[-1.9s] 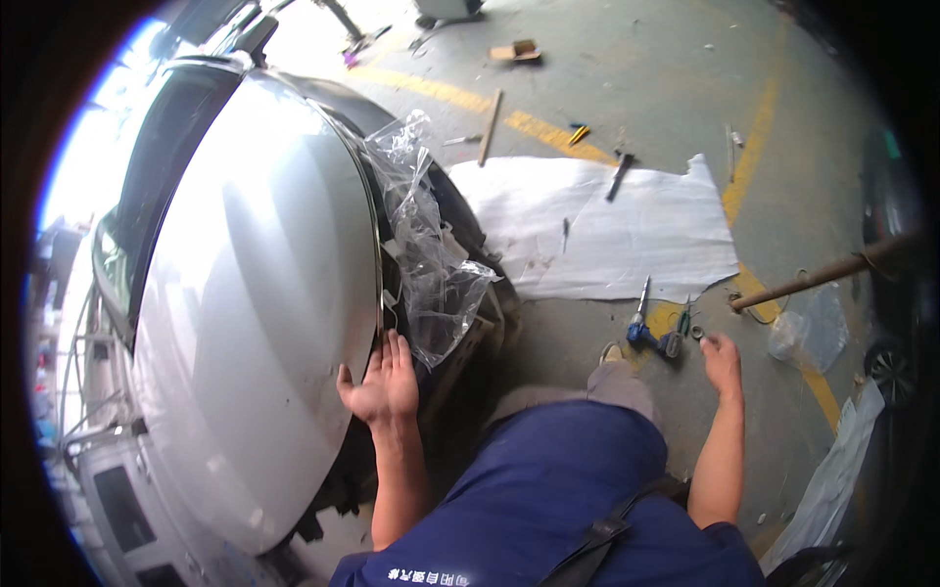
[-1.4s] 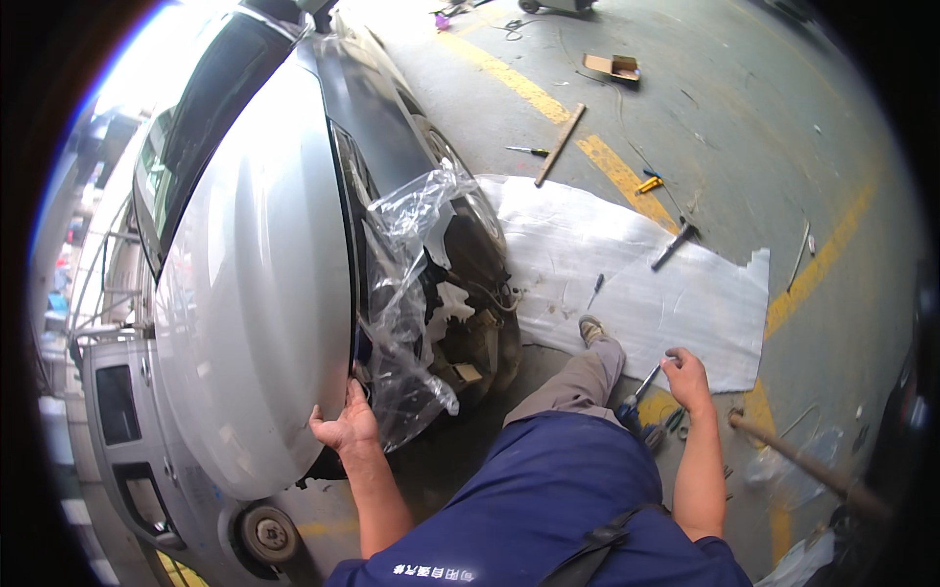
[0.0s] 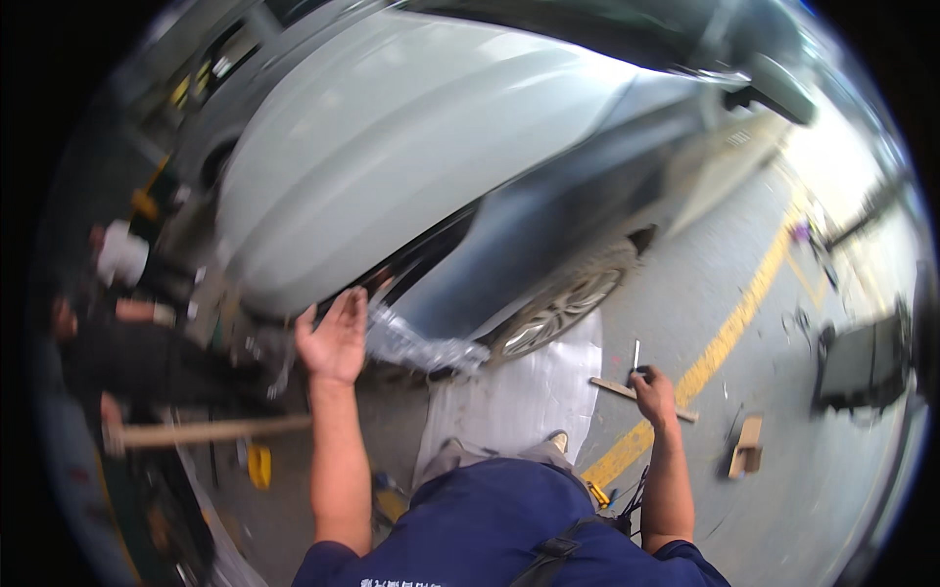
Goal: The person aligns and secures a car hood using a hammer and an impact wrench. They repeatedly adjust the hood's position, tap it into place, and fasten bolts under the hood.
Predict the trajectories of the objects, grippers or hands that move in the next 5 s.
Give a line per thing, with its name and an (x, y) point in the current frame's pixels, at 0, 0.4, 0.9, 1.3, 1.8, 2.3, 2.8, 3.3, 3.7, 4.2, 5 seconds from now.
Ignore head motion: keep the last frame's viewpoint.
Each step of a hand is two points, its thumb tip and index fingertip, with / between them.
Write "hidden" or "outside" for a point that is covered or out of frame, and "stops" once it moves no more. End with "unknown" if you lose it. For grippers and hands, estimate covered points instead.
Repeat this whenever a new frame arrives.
silver car hood: (404, 147) (404, 147) (404, 147) (404, 147) (404, 147) (404, 147) (382, 165) (394, 166) stops
left hand: (311, 306)/(348, 291) (297, 462)/(309, 453) (271, 459)/(276, 455) (229, 345)/(238, 341) (225, 267)/(245, 266) (235, 248)/(243, 257) (233, 227)/(246, 230) (244, 226)/(252, 230) (243, 213)/(254, 221) stops
right hand: (633, 376)/(639, 371) (434, 232)/(457, 185) (375, 207)/(388, 168) (403, 204)/(415, 175) (431, 253)/(472, 253) (308, 393)/(324, 394) (277, 388)/(291, 384) (247, 397)/(258, 390) (229, 347)/(239, 340) (233, 315)/(242, 314) (234, 317)/(242, 314)

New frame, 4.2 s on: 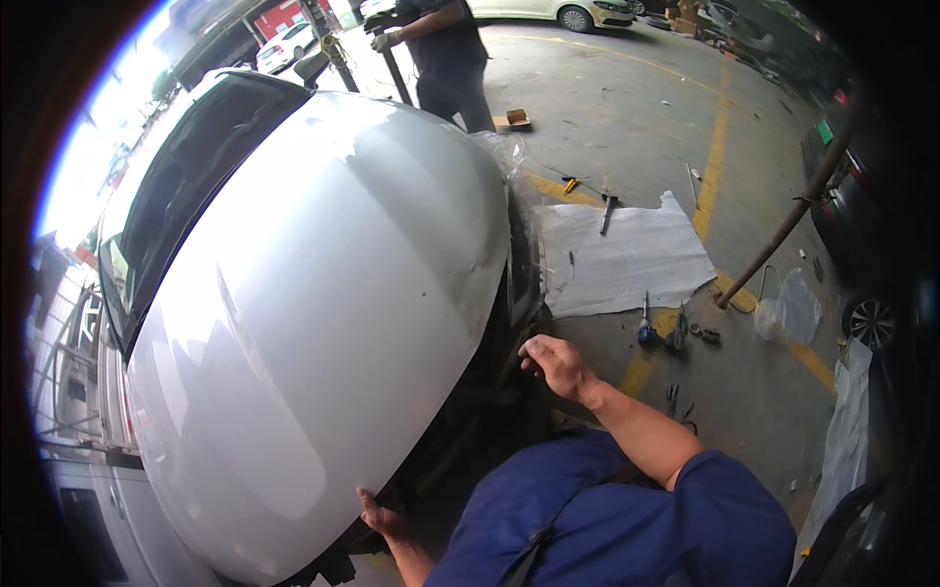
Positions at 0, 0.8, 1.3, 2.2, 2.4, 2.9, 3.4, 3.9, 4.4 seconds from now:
left hand: (355, 492)/(371, 478) (353, 493)/(368, 475) (351, 493)/(368, 475) (308, 536)/(314, 512) (297, 539)/(304, 517) (298, 539)/(306, 516) (298, 539)/(304, 517) (303, 535)/(305, 513) (318, 524)/(314, 510)
right hand: (530, 342)/(523, 358) (532, 340)/(524, 360) (530, 336)/(522, 357) (455, 367)/(460, 374) (451, 365)/(452, 371) (449, 366)/(453, 374) (451, 365)/(458, 375) (458, 362)/(471, 380) (467, 354)/(468, 372)

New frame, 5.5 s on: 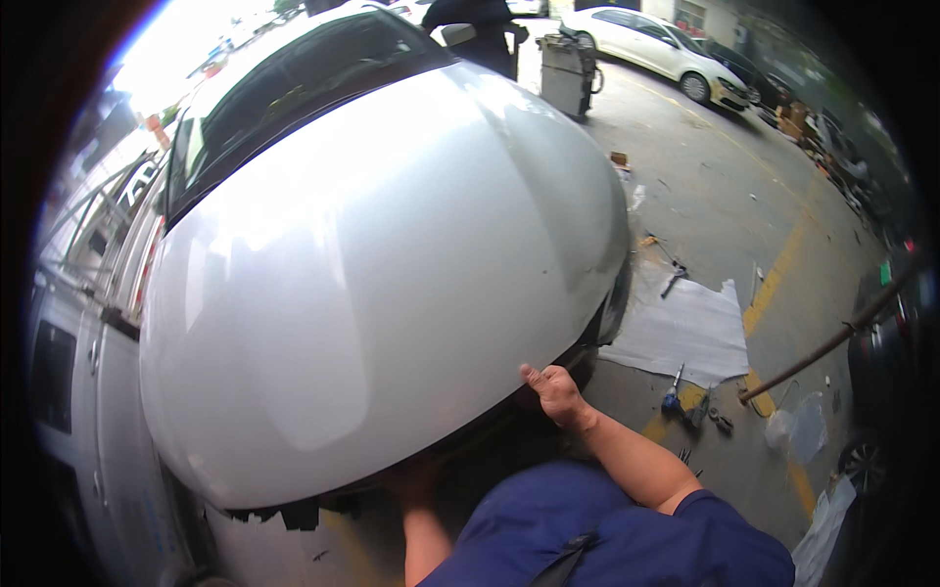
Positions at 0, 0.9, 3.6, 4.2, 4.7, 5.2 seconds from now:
silver car hood: (382, 271) (396, 259) hidden hidden hidden (308, 55)
left hand: (386, 444)/(392, 429) (311, 465)/(317, 445) unknown
right hand: (525, 366)/(545, 397) (503, 368)/(499, 386) (558, 222)/(557, 220) (543, 225)/(547, 227) (552, 234)/(548, 222) (589, 213)/(572, 224)

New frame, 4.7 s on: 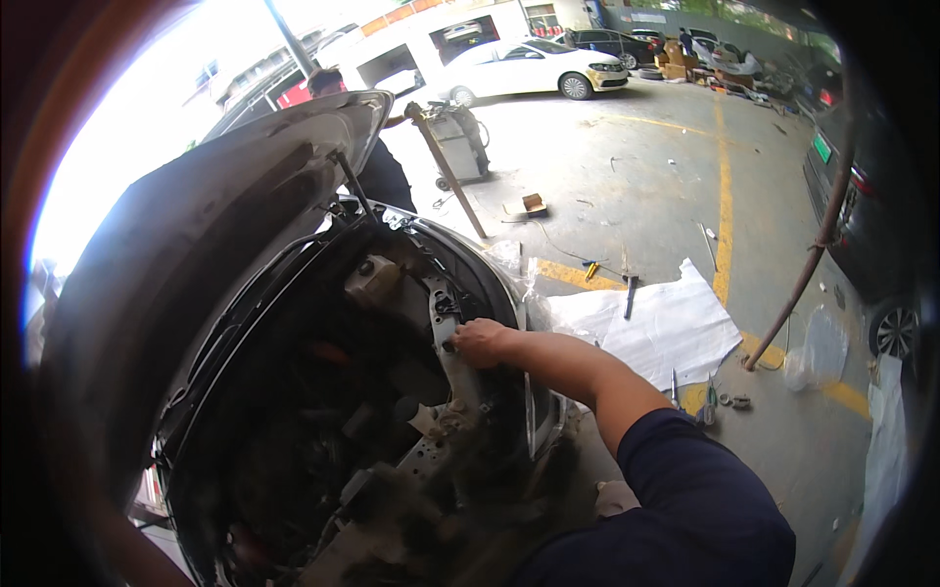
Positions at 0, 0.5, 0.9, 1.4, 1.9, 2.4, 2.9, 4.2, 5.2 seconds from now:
silver car hood: hidden (169, 315) (318, 386) (350, 423) (353, 407) (373, 370) (366, 342) (370, 323) (369, 336)
right hand: (466, 356)/(460, 343) (455, 369)/(450, 378) (380, 473)/(384, 491) (476, 522)/(498, 536) (560, 482)/(567, 503) (677, 425)/(667, 440) (706, 403)/(696, 417) (690, 386)/(681, 399) (673, 374)/(667, 390)

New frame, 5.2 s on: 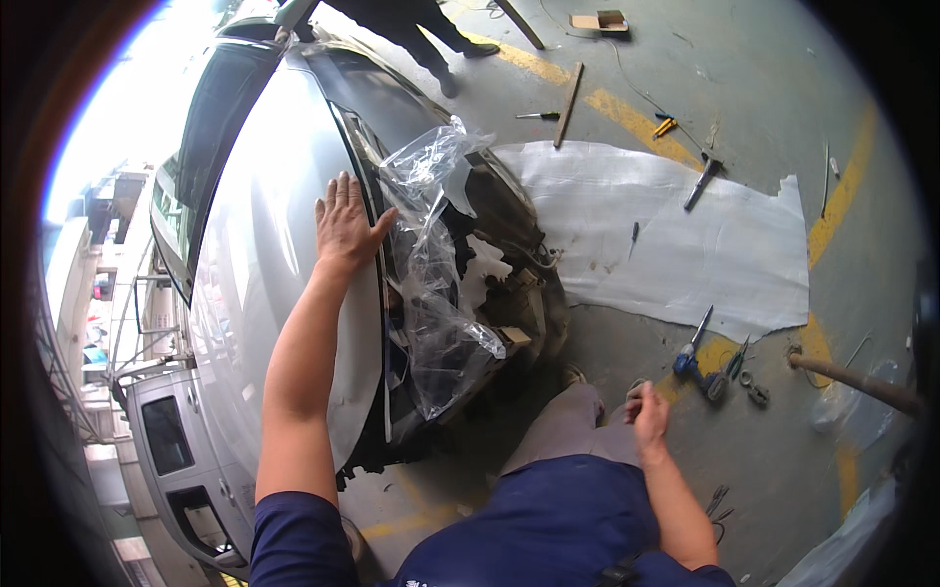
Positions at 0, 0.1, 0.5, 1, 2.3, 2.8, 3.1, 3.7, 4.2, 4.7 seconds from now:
silver car hood: (279, 271) (285, 280) (285, 280) (285, 280) (293, 340) (286, 320) (293, 294) (295, 265) (290, 270) (290, 331)
left hand: (395, 211)/(348, 177) (412, 237)/(368, 194) (391, 397)/(371, 354) (379, 390)/(336, 357) (372, 452)/(352, 418) (383, 362)/(360, 313) (397, 332)/(379, 276) (392, 223)/(356, 177) (407, 225)/(360, 179) (408, 440)/(394, 417)
right hand: (648, 383)/(631, 396) (638, 389)/(621, 403) (702, 403)/(682, 408) (654, 410)/(633, 420) (544, 463)/(529, 467) (588, 467)/(568, 467) (595, 440)/(575, 443) (638, 397)/(619, 405) (643, 369)/(623, 380) (647, 346)/(631, 360)

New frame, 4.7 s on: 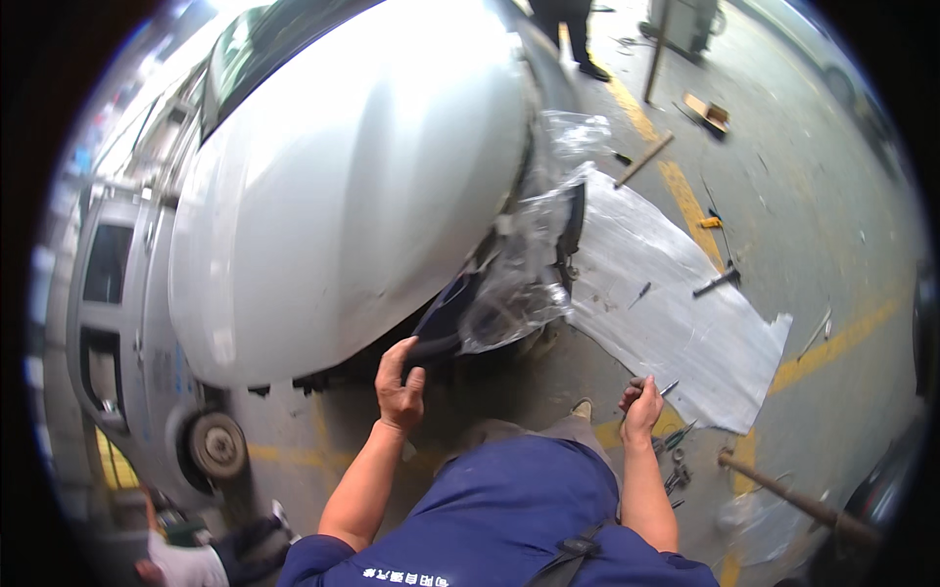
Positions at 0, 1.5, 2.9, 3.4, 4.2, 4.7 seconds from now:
silver car hood: (352, 198) (273, 246) (285, 229) (280, 232) (268, 244) (261, 257)
left hand: (422, 369)/(412, 340) (262, 368)/(278, 354) (244, 364)/(262, 359) (243, 365)/(257, 363) (242, 369)/(256, 370) (236, 367)/(249, 367)
right hand: (653, 375)/(633, 381) (326, 359)/(344, 364) (262, 363)/(272, 349) (259, 367)/(268, 352) (245, 376)/(254, 364) (238, 381)/(264, 371)

